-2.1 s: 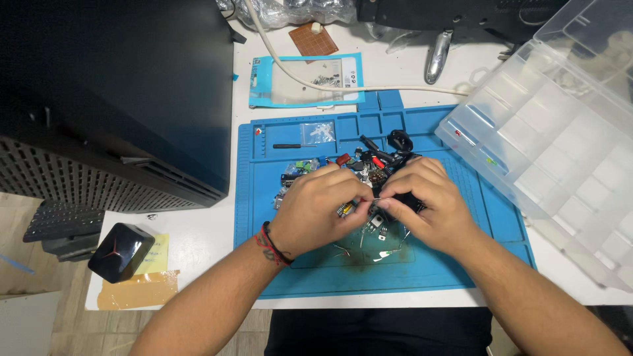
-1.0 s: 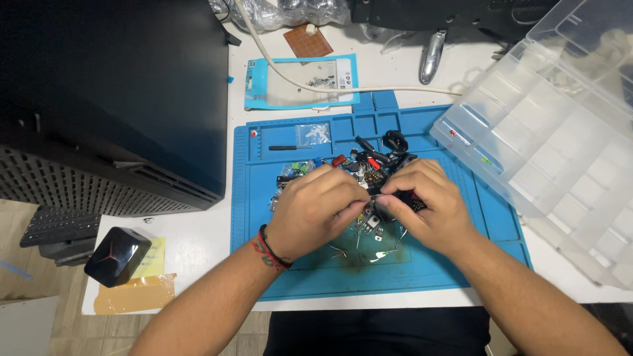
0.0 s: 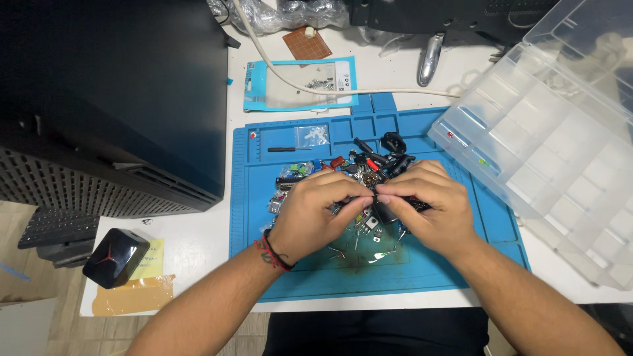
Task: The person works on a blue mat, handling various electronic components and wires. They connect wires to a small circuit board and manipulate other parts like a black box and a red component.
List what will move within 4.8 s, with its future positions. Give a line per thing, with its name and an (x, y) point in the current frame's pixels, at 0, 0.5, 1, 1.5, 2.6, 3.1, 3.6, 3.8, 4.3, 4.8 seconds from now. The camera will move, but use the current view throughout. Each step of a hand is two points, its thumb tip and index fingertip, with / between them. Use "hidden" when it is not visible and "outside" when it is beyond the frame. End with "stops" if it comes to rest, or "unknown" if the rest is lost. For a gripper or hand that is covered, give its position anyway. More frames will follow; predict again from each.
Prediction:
left hand: (368, 199)/(375, 195) (363, 196)/(372, 192) (365, 198)/(370, 195) (366, 197)/(372, 196) (368, 201)/(372, 191) (371, 206)/(376, 194) (370, 207)/(375, 201) (369, 215)/(375, 208) (370, 217)/(376, 209) (374, 219)/(378, 210)
right hand: (379, 194)/(379, 193) (381, 192)/(381, 191) (382, 193)/(382, 192) (378, 197)/(381, 197) (382, 195)/(392, 180) (381, 194)/(384, 194) (372, 210)/(380, 206) (373, 212)/(381, 210) (374, 218)/(380, 215) (375, 219)/(382, 215)

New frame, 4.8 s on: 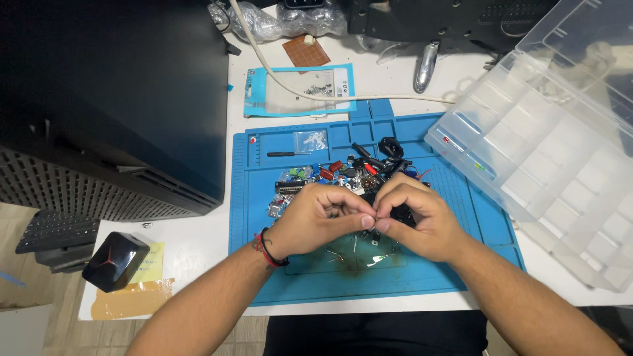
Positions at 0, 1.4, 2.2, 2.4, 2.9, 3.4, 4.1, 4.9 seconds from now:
red LED with wire legs: hidden (382, 210) (378, 200) (376, 201) (409, 172) (472, 134) (444, 141) (444, 141)
left hand: (371, 222)/(376, 214) (372, 215)/(381, 213) (373, 208)/(376, 198) (366, 206)/(374, 201) (362, 199)/(365, 181) (343, 181)/(337, 171) (331, 250)/(330, 242) (335, 263)/(330, 258)
right hand: (372, 223)/(379, 218) (380, 211)/(386, 211) (383, 196)/(383, 193) (382, 199)/(381, 200) (423, 167)/(421, 167) (493, 129)/(492, 131) (443, 150)/(441, 149) (396, 181)/(394, 182)

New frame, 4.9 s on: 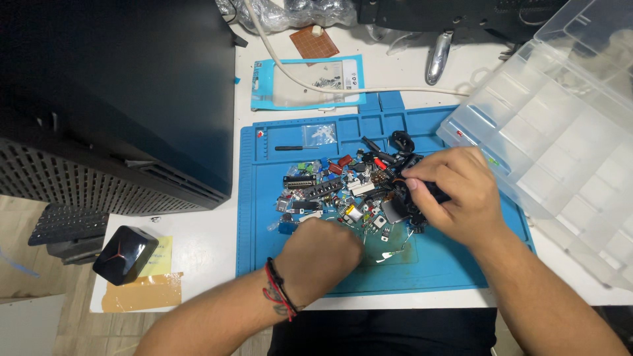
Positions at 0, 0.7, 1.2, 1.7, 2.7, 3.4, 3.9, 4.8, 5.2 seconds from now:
left hand: (343, 258)/(338, 253) (327, 218)/(323, 226) (338, 231)/(334, 239) (338, 214)/(339, 210) (328, 204)/(330, 200) (324, 231)/(316, 230) (326, 222)/(313, 229) (369, 213)/(362, 212) (374, 214)/(377, 211)
right hand: (408, 175)/(406, 176) (358, 241)/(363, 239) (359, 224)/(355, 206) (332, 276)/(320, 246) (336, 263)/(322, 236) (358, 229)/(356, 225) (365, 221)/(368, 213) (370, 216)/(374, 212) (374, 218)/(378, 211)

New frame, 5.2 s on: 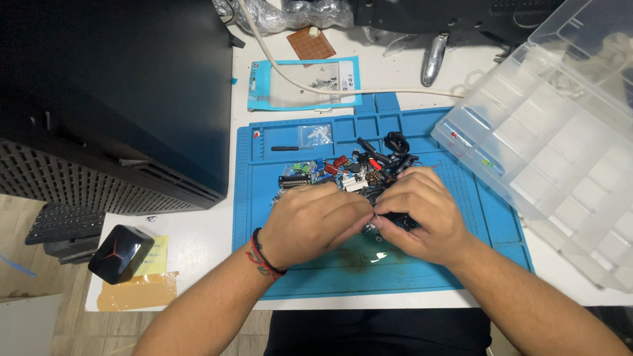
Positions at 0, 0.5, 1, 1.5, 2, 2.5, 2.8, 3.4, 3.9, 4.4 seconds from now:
blue LED with wire legs: (374, 214) (375, 212) (377, 209) (375, 207) (370, 208) (373, 205) (375, 205) stops
right hand: (370, 218)/(374, 211) (375, 212)/(378, 211) (376, 211)/(378, 208) (376, 210)/(377, 210) (374, 210)/(373, 209) (371, 206)/(376, 204) (375, 203)/(376, 203) (379, 198)/(380, 198) stops

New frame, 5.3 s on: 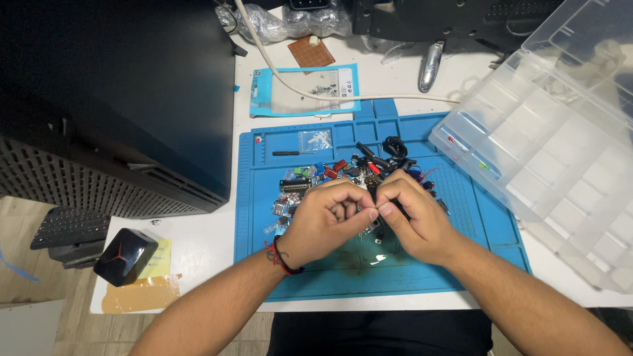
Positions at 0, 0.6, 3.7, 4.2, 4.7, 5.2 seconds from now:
left hand: (369, 212)/(371, 207) (371, 208)/(374, 200) (354, 185)/(358, 171) (354, 186)/(357, 170) (353, 183)/(357, 169) (369, 203)/(377, 197)

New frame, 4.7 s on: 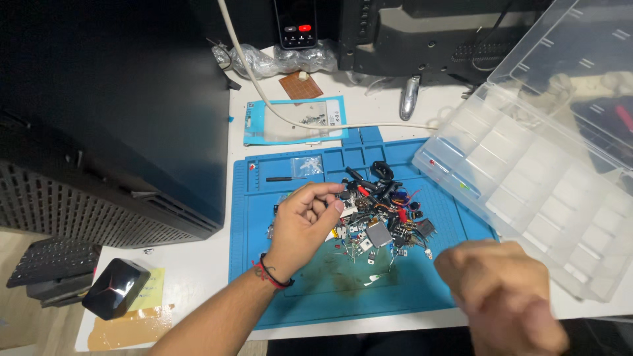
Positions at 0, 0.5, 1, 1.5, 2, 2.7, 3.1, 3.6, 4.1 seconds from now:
blue LED with wire legs: hidden (362, 218) (440, 148) (494, 174) hidden hidden hidden hidden hidden
left hand: (340, 205)/(344, 191) (357, 223)/(364, 217) (356, 220)/(363, 205) (349, 213)/(359, 205) (326, 215)/(337, 220) (349, 240)/(344, 234) (352, 242)/(348, 237) (351, 214)/(363, 193) (355, 217)/(360, 208)
right hand: (520, 290)/(471, 304) (365, 220)/(363, 215) (459, 147)/(455, 145) (505, 168)/(506, 172) (524, 195)/(527, 181) (369, 204)/(367, 202) (372, 205)/(370, 204) (369, 218)/(369, 201) (365, 219)/(369, 212)

